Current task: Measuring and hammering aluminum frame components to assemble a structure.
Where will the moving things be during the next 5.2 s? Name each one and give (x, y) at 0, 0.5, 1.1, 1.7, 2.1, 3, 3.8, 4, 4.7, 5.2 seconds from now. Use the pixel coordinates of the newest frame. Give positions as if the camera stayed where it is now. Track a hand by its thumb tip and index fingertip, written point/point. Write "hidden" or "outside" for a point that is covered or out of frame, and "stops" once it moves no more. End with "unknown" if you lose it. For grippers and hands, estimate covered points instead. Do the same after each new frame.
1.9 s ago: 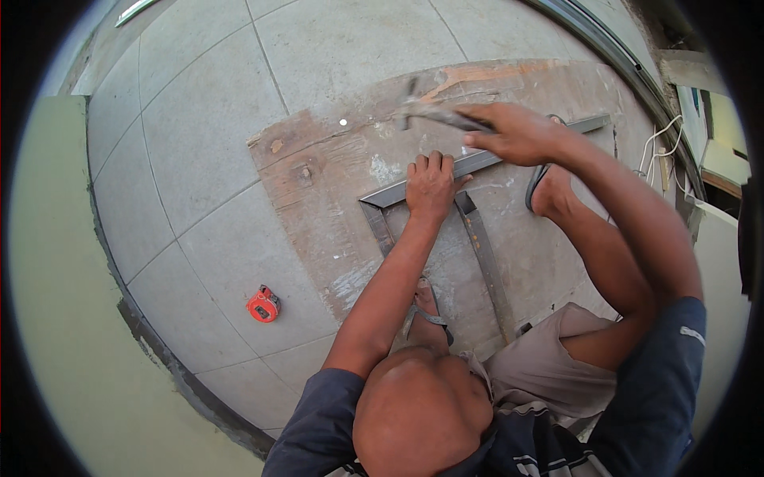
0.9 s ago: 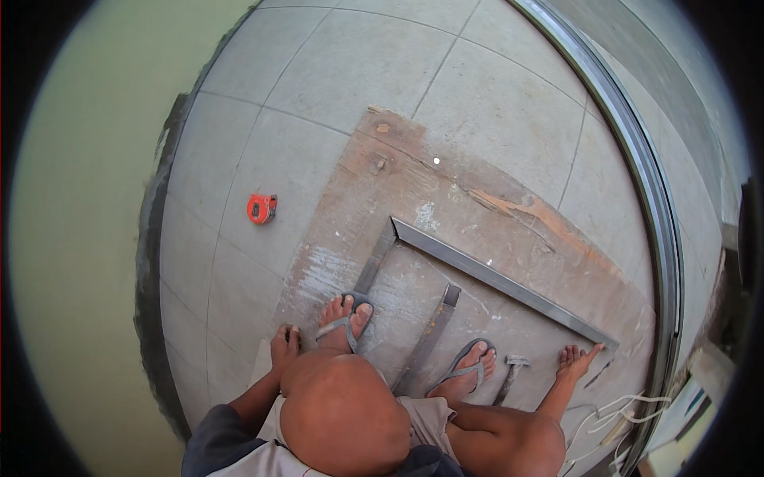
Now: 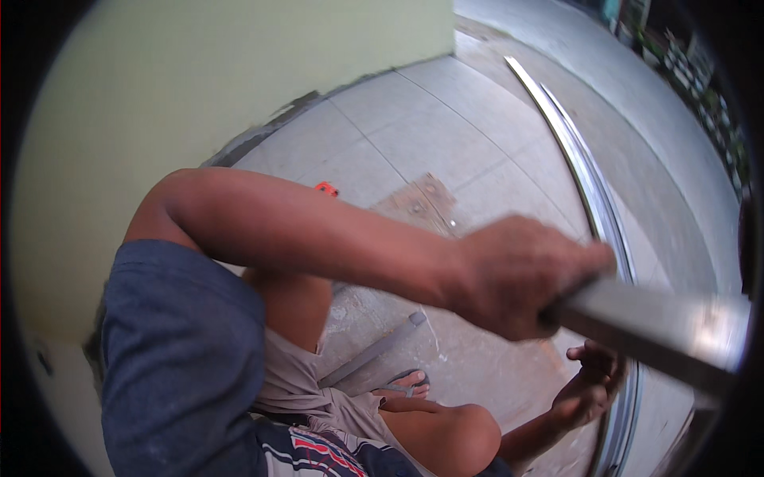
claw hammer: (441, 409) (441, 409) (482, 378) (434, 242) (474, 228) (421, 248) (442, 239) (420, 249) (424, 266) (422, 243)
L-shaped metal tube frame: (645, 328) (306, 151) (312, 181) (298, 205) (296, 208) (294, 207) (292, 205) (290, 203) (346, 225) (359, 232)
left hand: (548, 310)/(592, 269) (270, 47)/(271, 53) (264, 63)/(260, 70) (251, 66)/(247, 74) (253, 69)/(248, 78) (250, 70)/(244, 78) (249, 67)/(243, 76) (248, 66)/(242, 76) (317, 157)/(318, 165) (324, 167)/(323, 177)
right hand: (595, 389)/(619, 341) (446, 466)/(450, 463) (464, 395)/(480, 391) (443, 266)/(444, 255) (456, 261)/(465, 245) (434, 274)/(436, 261) (435, 267)/(442, 255) (429, 275)/(436, 259) (426, 287)/(434, 283) (417, 269)/(424, 262)

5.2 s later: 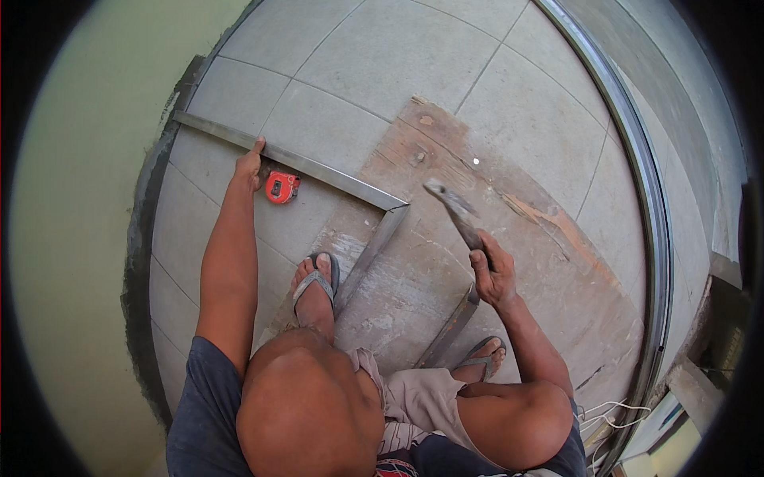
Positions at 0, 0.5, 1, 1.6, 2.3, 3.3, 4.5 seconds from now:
claw hammer: (460, 218) (429, 220) (463, 213) (430, 227) (431, 218) (446, 216) (440, 218)
right hand: (463, 253)/(463, 234) (451, 249)/(456, 238) (455, 257)/(462, 239) (446, 258)/(454, 244) (455, 242)/(453, 235) (464, 237)/(454, 244) (449, 257)/(455, 238)

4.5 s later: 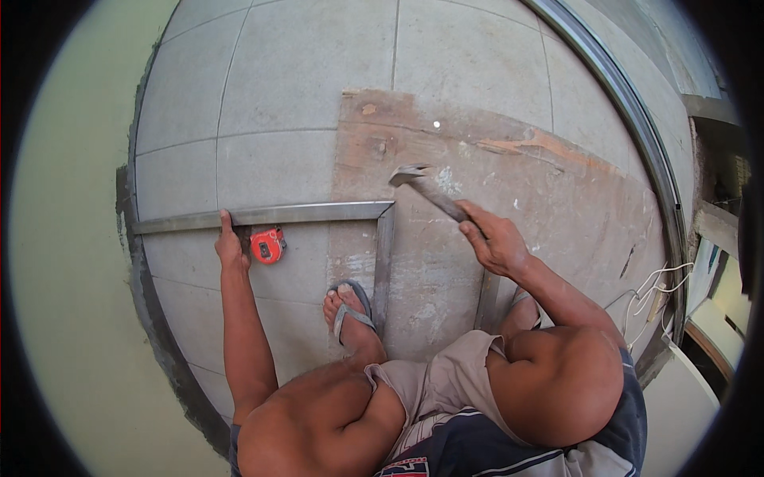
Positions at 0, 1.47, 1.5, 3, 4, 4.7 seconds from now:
claw hammer: (438, 197) (438, 195) (440, 191) (417, 217) (493, 129) (464, 119)
right hand: (465, 229)/(461, 208) (460, 213)/(473, 228) (460, 212)/(472, 228) (447, 221)/(459, 228) (499, 163)/(493, 182) (474, 160)/(472, 173)

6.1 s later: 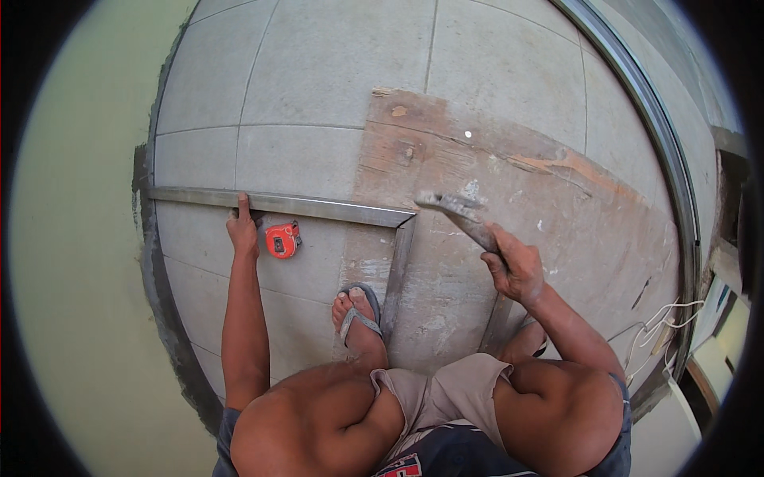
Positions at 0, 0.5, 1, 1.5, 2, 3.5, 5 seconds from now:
claw hammer: (466, 221) (454, 231) (451, 229) (462, 236) (455, 225) (587, 250) (591, 255)
L-shaped metal tube frame: (328, 209) (331, 208) (330, 206) (335, 207) (326, 205) (312, 199) (661, 188)
left hand: (242, 193)/(250, 203) (244, 192)/(250, 201) (247, 191)/(251, 201) (251, 190)/(256, 199) (247, 192)/(252, 202) (209, 189)/(215, 189) (566, 307)/(572, 267)
right hand: (479, 254)/(483, 223) (477, 260)/(479, 230) (475, 259)/(479, 230) (469, 266)/(477, 253) (470, 255)/(478, 240) (574, 275)/(574, 276) (577, 265)/(576, 270)

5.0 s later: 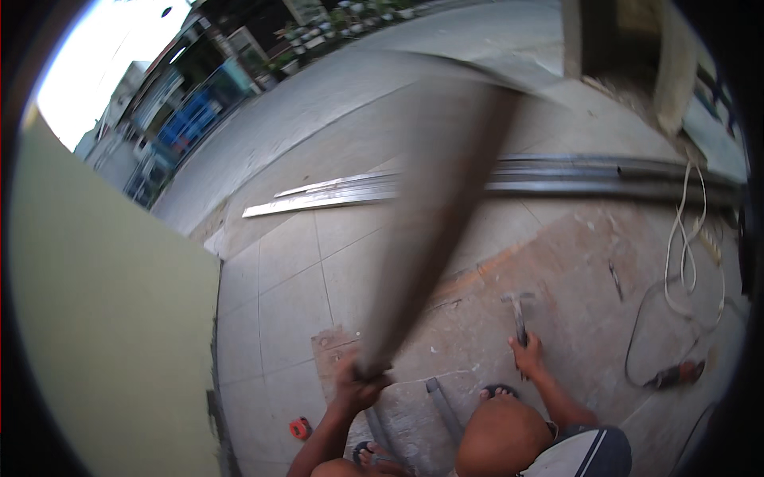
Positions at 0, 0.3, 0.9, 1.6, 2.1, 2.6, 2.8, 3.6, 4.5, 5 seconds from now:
claw hammer: (521, 322) (552, 350) (548, 278) (369, 342) (368, 355) (362, 350) (326, 348) (342, 372) (328, 373) (307, 366)
L-shaped metal tube frame: (412, 262) (424, 353) (422, 370) (420, 381) (424, 382) (425, 379) (420, 378) (442, 363) stops
left hand: (394, 381)/(378, 358) (482, 344)/(465, 325) (478, 361)/(471, 343) (468, 359)/(471, 351) (470, 355)/(469, 349) (473, 357)/(471, 351) (464, 356)/(462, 354) (474, 341)/(473, 340) (478, 342)/(479, 340) (479, 341)/(481, 339)
right hand: (510, 341)/(521, 343) (501, 393)/(523, 381) (551, 306)/(552, 304) (376, 349)/(369, 338) (376, 358)/(367, 350) (368, 343)/(357, 339) (324, 332)/(314, 334) (334, 358)/(336, 362) (323, 361)/(319, 364) (305, 361)/(295, 360)

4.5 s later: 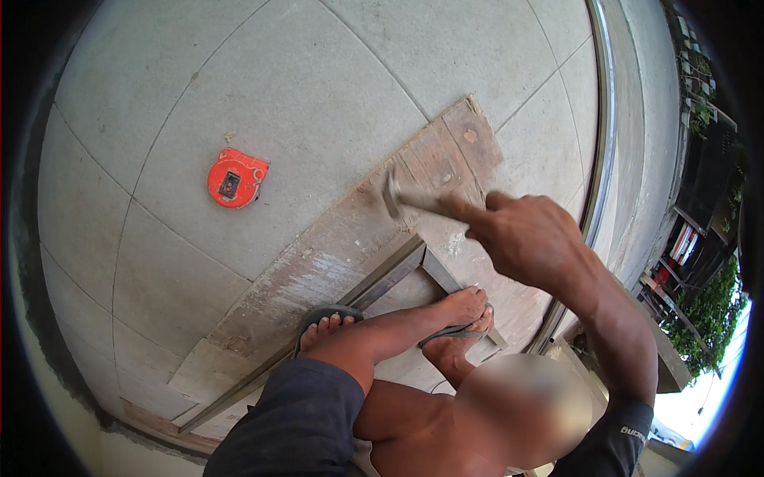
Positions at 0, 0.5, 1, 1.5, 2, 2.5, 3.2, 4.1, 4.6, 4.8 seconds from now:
claw hammer: (425, 203) (432, 159) (423, 227) (431, 201) (444, 230) (538, 273) (432, 362) (430, 373) stops
L-shaped metal tube frame: (442, 277) (440, 276) (430, 275) (433, 277) (433, 278) (431, 283) (448, 290) (460, 337) stops
left hand: (476, 313)/(473, 306) (477, 314)/(475, 308) (471, 311)/(469, 306) (478, 319)/(477, 316) (482, 318)/(484, 310) (467, 315)/(468, 309) (446, 299)/(456, 293) (342, 336)/(371, 338) (359, 332)/(382, 338) (322, 371)/(351, 380)
right hand: (481, 237)/(453, 200) (486, 220)/(465, 167) (476, 252)/(448, 224) (476, 250)/(456, 205) (490, 265)/(465, 236) (526, 319)/(541, 284) (409, 369)/(413, 369) outside (148, 432)/(139, 419) (137, 415)/(128, 399)

